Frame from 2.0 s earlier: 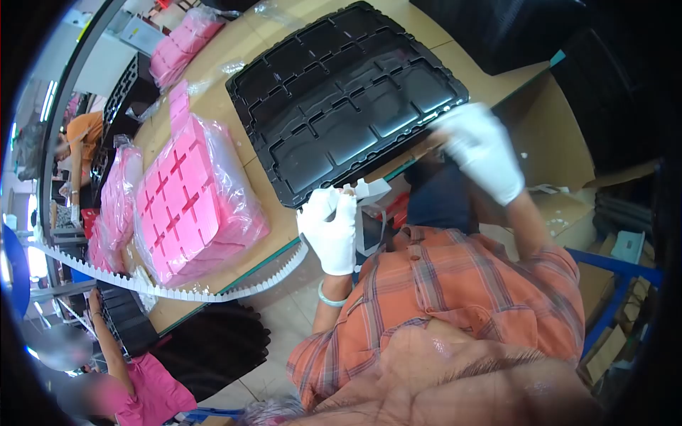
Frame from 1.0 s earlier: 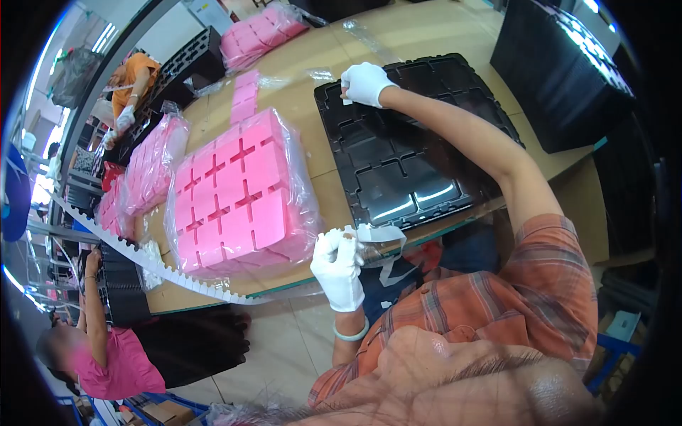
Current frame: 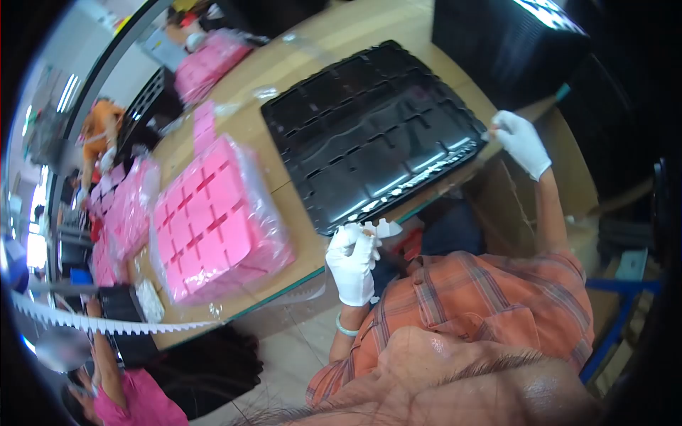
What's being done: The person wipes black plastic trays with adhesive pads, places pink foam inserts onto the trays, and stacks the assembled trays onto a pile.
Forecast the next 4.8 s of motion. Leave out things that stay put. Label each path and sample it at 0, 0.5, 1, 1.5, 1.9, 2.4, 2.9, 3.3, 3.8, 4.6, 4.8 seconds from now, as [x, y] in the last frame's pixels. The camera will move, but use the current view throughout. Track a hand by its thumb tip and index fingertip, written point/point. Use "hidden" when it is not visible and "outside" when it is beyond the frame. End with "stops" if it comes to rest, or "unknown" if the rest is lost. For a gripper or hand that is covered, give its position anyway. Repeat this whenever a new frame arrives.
long white strip of adhesive pads: [279, 298] [305, 296] [295, 294] [286, 295] [291, 294] [309, 290] [285, 297] [246, 310] [249, 308] [266, 304] [266, 304]
left hand: [365, 227]/[369, 234] [407, 207]/[408, 209] [414, 216]/[416, 216] [406, 222]/[408, 224] [404, 227]/[406, 228] [413, 213]/[412, 210] [395, 228]/[394, 224] [337, 235]/[335, 234] [318, 265]/[316, 260] [219, 199]/[210, 197] [217, 195]/[212, 192]
right hand: [497, 134]/[498, 133] [428, 199]/[425, 194] [456, 153]/[458, 144] [456, 114]/[457, 114] [485, 135]/[488, 133] [439, 204]/[436, 200] [428, 178]/[431, 174] [387, 53]/[390, 53] [391, 61]/[394, 60] [529, 99]/[515, 93] [454, 121]/[439, 121]

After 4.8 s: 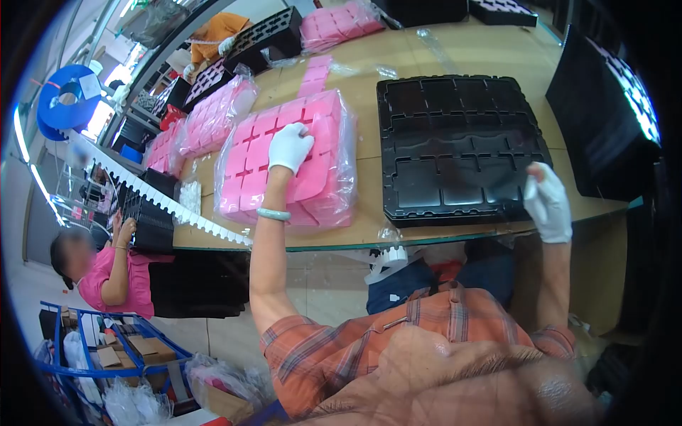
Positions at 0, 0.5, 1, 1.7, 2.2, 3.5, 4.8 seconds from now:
pink foam insert sheet: [282, 149] [278, 157] [301, 153] [347, 153] [476, 154] [464, 146] [477, 141]
left hand: [309, 138]/[305, 133] [291, 133]/[289, 131] [254, 112]/[250, 121] [293, 112]/[295, 102] [413, 108]/[412, 106] [392, 93]/[383, 80] [428, 204]/[422, 180]
right hand: [539, 174]/[527, 168] [294, 96]/[310, 116] [343, 102]/[339, 99] [424, 104]/[418, 106] [523, 103]/[523, 107] [518, 89]/[522, 88] [533, 195]/[539, 173]

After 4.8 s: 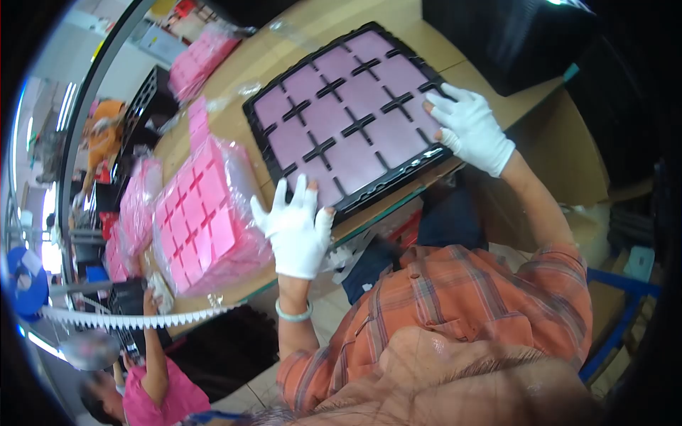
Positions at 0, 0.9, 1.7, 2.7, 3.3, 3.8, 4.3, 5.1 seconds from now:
black plastic tray: [346, 117] [376, 82] outside outside stops
pink foam insert sheet: [346, 115] [375, 78] outside outside stops
long white strip of adhesive pads: [240, 307] [240, 307] [240, 307] [240, 307] [240, 307] [240, 307] [240, 307] [280, 300]
left hand: [326, 207]/[310, 186] [298, 223]/[277, 193] outside [540, 138]/[533, 143] [361, 247]/[358, 247] [329, 298]/[334, 301] [318, 285]/[322, 284] [377, 272]/[365, 264]
right hand: [438, 133]/[436, 105] [527, 97]/[516, 83] unknown

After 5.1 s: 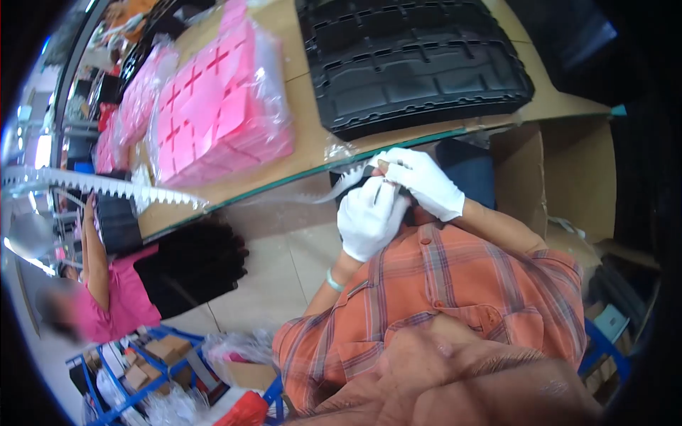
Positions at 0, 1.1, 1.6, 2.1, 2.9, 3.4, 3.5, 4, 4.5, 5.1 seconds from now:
long white strip of adhesive pads: [277, 199] [264, 207] [257, 203] [218, 219] [253, 205] [238, 196] [238, 199] [234, 194] [240, 201] [243, 188]
left hand: [398, 198]/[390, 181] [339, 174]/[336, 155] [329, 250]/[337, 241] [236, 241]/[227, 230] [322, 140]/[326, 126] [296, 140]/[297, 139] [292, 141]/[293, 140] [287, 140]/[289, 140] [310, 152]/[313, 152] [316, 141]/[318, 141]
right hand: [381, 168]/[373, 169] [360, 100]/[364, 93] [350, 74]/[350, 74] [415, 105]/[417, 106] [362, 127]/[358, 124] [320, 27]/[327, 20] [316, 10]/[324, 4] [320, 2]/outside [356, 14]/[361, 14] [326, 5]/[326, 3]

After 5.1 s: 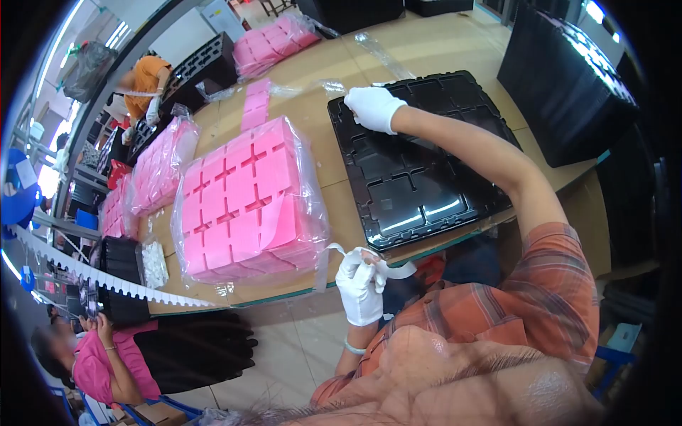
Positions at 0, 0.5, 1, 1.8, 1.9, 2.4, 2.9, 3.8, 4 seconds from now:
long white strip of adhesive pads: [288, 296] [287, 301] [327, 324] [335, 296] [331, 297] [323, 303] [337, 310] [303, 294] [294, 302]
left hand: [369, 261]/[370, 261] [367, 263]/[369, 266] [448, 245]/[447, 242] [446, 255]/[440, 249] [446, 254]/[440, 251] [430, 263]/[417, 259] [451, 244]/[443, 245] [406, 250]/[404, 248] [397, 260]/[391, 258]
right hand: [362, 113]/[360, 110] [410, 128]/[411, 127] [492, 238]/[490, 222] [514, 158]/[514, 158] [514, 157]/[513, 158] [539, 194]/[540, 192] [479, 246]/[476, 240] [460, 86]/[463, 85] [462, 86]/[464, 85]

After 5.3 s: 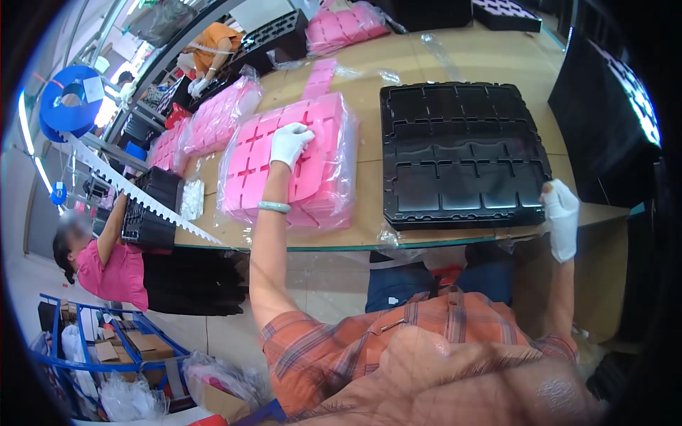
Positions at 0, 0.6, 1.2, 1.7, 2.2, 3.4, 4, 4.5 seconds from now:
pink foam insert sheet: [282, 154] [267, 157] [350, 181] [472, 208] [462, 182] [438, 193] [486, 166] [473, 149]
left hand: [311, 132]/[311, 132] [293, 131]/[288, 130] [267, 115]/[293, 120] [402, 142]/[404, 125] [417, 89]/[416, 74] [447, 101]/[450, 95] [415, 115]/[408, 90] [408, 94]/[398, 73]
right hand: [546, 182]/[544, 199] [302, 100]/[298, 117] [410, 126]/[399, 109] [519, 170]/[510, 151] [533, 140]/[476, 148] [489, 160]/[473, 159] [526, 117]/[528, 122] [512, 100]/[515, 97]

